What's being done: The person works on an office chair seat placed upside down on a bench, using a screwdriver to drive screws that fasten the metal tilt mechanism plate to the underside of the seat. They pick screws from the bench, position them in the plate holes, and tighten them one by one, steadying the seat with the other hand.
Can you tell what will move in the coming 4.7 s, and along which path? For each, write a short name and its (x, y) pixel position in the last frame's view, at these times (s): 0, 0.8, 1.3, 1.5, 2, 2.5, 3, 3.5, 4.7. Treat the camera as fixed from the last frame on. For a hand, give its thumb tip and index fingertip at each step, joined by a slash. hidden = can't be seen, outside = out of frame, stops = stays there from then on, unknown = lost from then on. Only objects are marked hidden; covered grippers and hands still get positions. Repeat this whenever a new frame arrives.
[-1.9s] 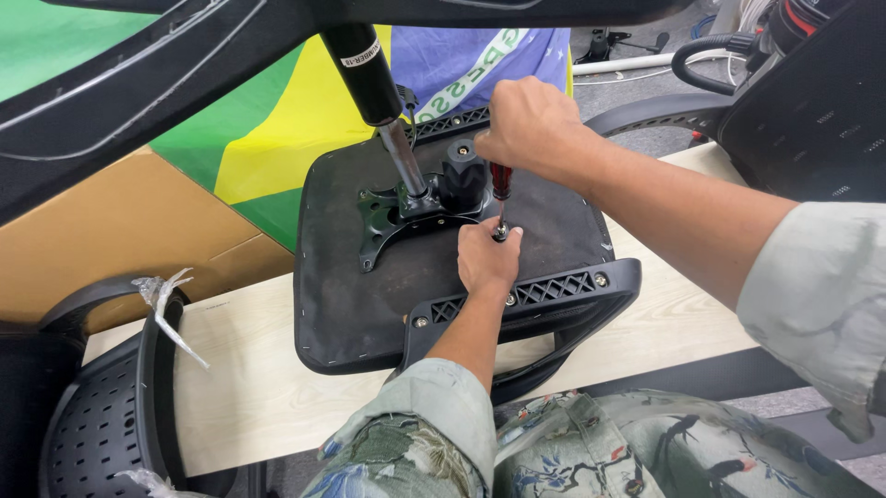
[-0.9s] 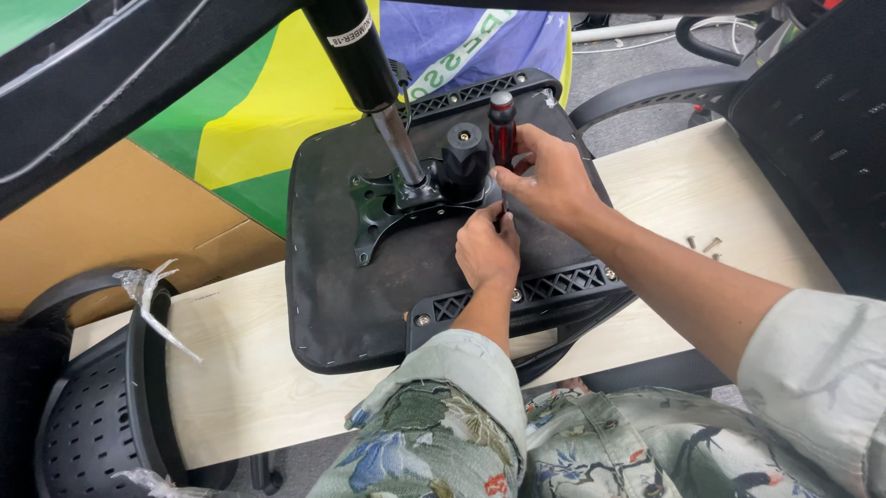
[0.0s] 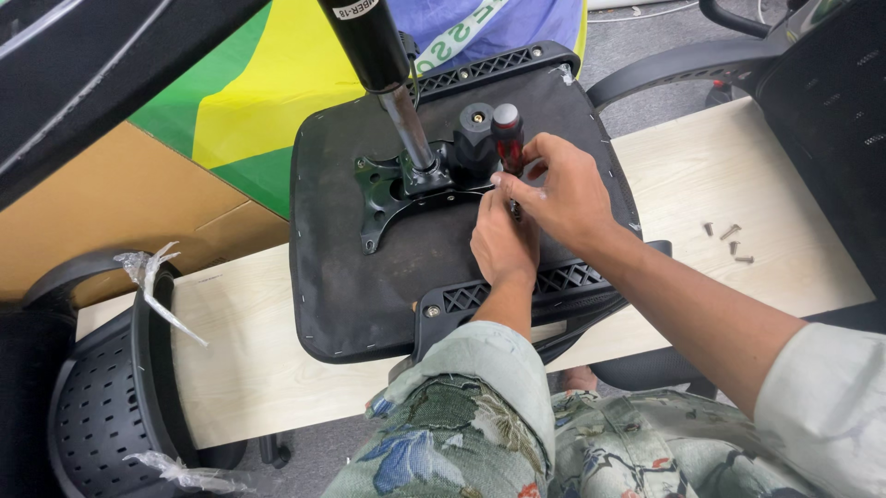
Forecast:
red and black screwdriver: (511, 156) (530, 139) (526, 131) (526, 131) (521, 141) (517, 145) (513, 142) (515, 141) (523, 143)
right hand: (497, 181)/(523, 162) (520, 163)/(534, 134) (525, 163)/(536, 119) (520, 162)/(537, 114) (511, 170)/(527, 138) (509, 172)/(527, 140) (511, 172)/(521, 119) (508, 175)/(524, 74) (515, 113)/(545, 79)

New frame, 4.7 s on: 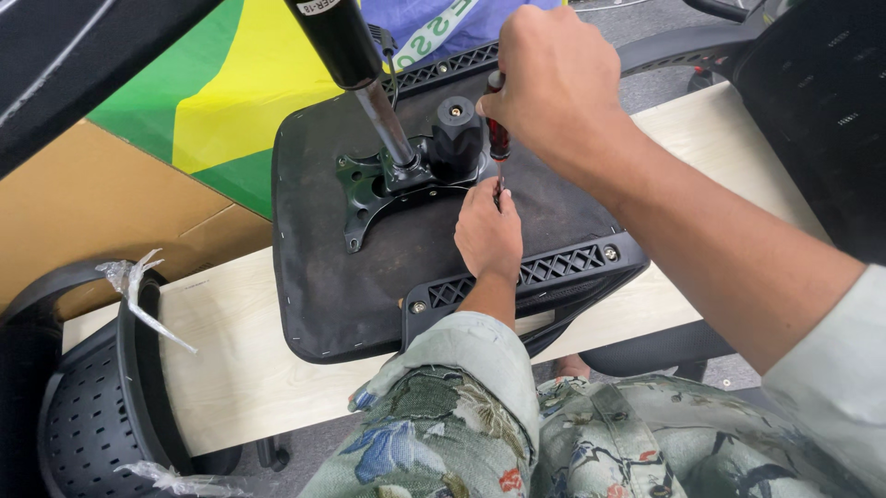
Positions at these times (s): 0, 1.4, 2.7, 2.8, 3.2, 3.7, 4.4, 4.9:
red and black screwdriver: (498, 138) (496, 125) (498, 124) (503, 125) (503, 121) (511, 124) (499, 131) (500, 132)
right hand: (489, 108)/(516, 73) (487, 157)/(507, 136) (489, 155)/(510, 102) (491, 156)/(517, 104) (499, 153)/(508, 97) (500, 149)/(509, 110) (489, 161)/(515, 121) (489, 156)/(507, 54)

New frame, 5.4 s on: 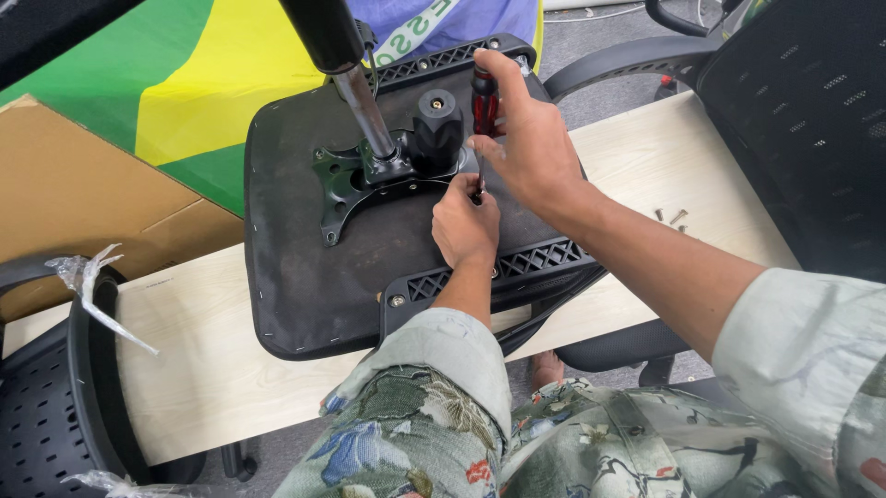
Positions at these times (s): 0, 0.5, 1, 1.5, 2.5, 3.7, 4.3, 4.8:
red and black screwdriver: (483, 122) (494, 126) (486, 169) (481, 141) (459, 152) (474, 141) (468, 143) (468, 134)
small silver screw: hidden hidden hidden (485, 203) (467, 215) stops
left hand: (484, 193)/(478, 182) (491, 186)/(480, 182) (485, 188)/(479, 183) (518, 230)/(464, 174) (529, 302)/(510, 258) stops
right hand: (471, 145)/(479, 56) (489, 88)/(505, 60) (481, 140)/(503, 96) (482, 138)/(466, 102) (463, 150)/(458, 126) (468, 137)/(494, 108) (456, 133)/(495, 128) (442, 96)/(452, 79)

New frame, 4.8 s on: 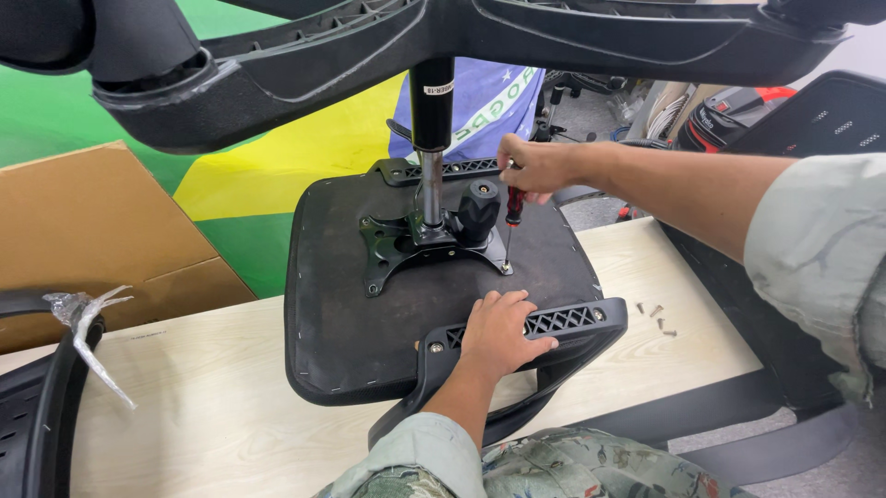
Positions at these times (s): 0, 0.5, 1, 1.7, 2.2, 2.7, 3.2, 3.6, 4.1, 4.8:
left hand: (552, 346)/(531, 309) (551, 343)/(531, 310) (552, 343)/(530, 310) (553, 347)/(528, 312) (557, 345)/(530, 309) (555, 344)/(530, 311) (556, 344)/(530, 311) (556, 345)/(531, 312) (556, 345)/(531, 312) (550, 320)/(531, 314)
right hand: (502, 175)/(505, 166) (519, 205)/(518, 162) (503, 221)/(493, 167) (510, 236)/(500, 173) (513, 226)/(516, 171) (512, 216)/(514, 166) (498, 226)/(506, 172) (515, 195)/(528, 172) (511, 194)/(536, 175) (518, 211)/(521, 171)

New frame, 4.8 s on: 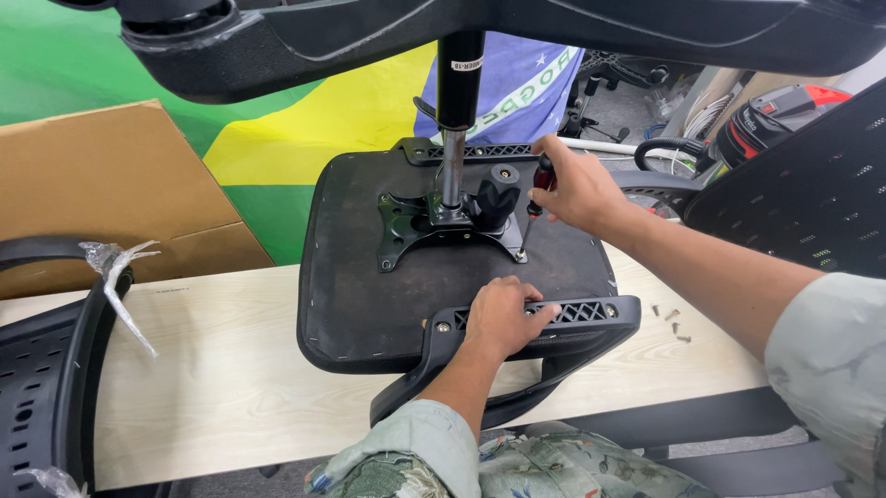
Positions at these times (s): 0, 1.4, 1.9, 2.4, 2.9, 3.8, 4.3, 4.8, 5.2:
left hand: (557, 312)/(537, 304) (535, 208)/(534, 201) (543, 228)/(535, 219) (535, 233)/(529, 225) (525, 236)/(528, 238) (528, 266)/(522, 223) (524, 269)/(518, 226) (522, 270)/(514, 227) (520, 269)/(511, 231)
right hand: (535, 198)/(543, 157) (526, 193)/(546, 158) (539, 206)/(543, 155) (530, 197)/(555, 148) (528, 209)/(534, 151) (530, 205)/(557, 142) (542, 209)/(556, 149) (541, 193)/(545, 149) (534, 186)/(540, 157)

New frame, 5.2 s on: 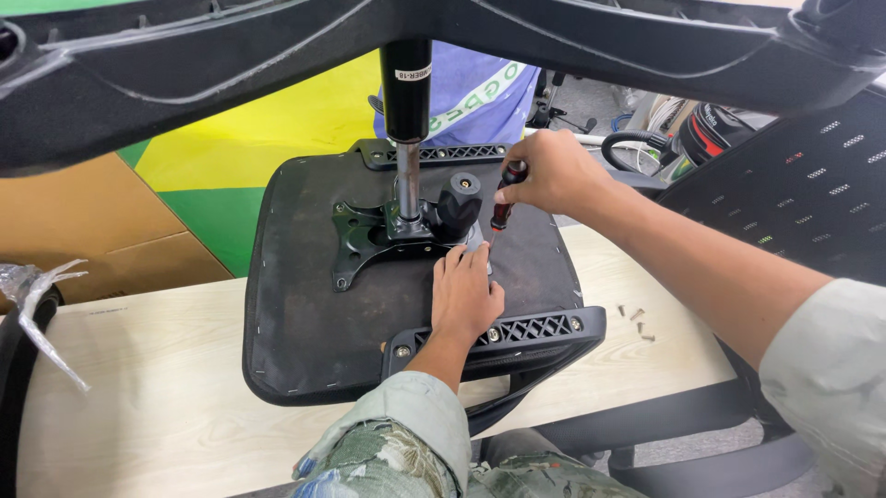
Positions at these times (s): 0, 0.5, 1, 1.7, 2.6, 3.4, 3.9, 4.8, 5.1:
left hand: (493, 284)/(483, 245) (487, 279)/(485, 249) (483, 279)/(481, 251) (480, 282)/(476, 282) (428, 252)/(407, 251) (369, 245)/(397, 258) (367, 244)/(398, 257) (364, 251)/(391, 256) (361, 253)/(391, 256)
right hand: (504, 202)/(511, 170) (494, 193)/(533, 189) (501, 184)/(539, 194) (508, 216)/(531, 204) (514, 223)/(501, 214) (520, 223)/(511, 214) (522, 222)/(517, 213) stops

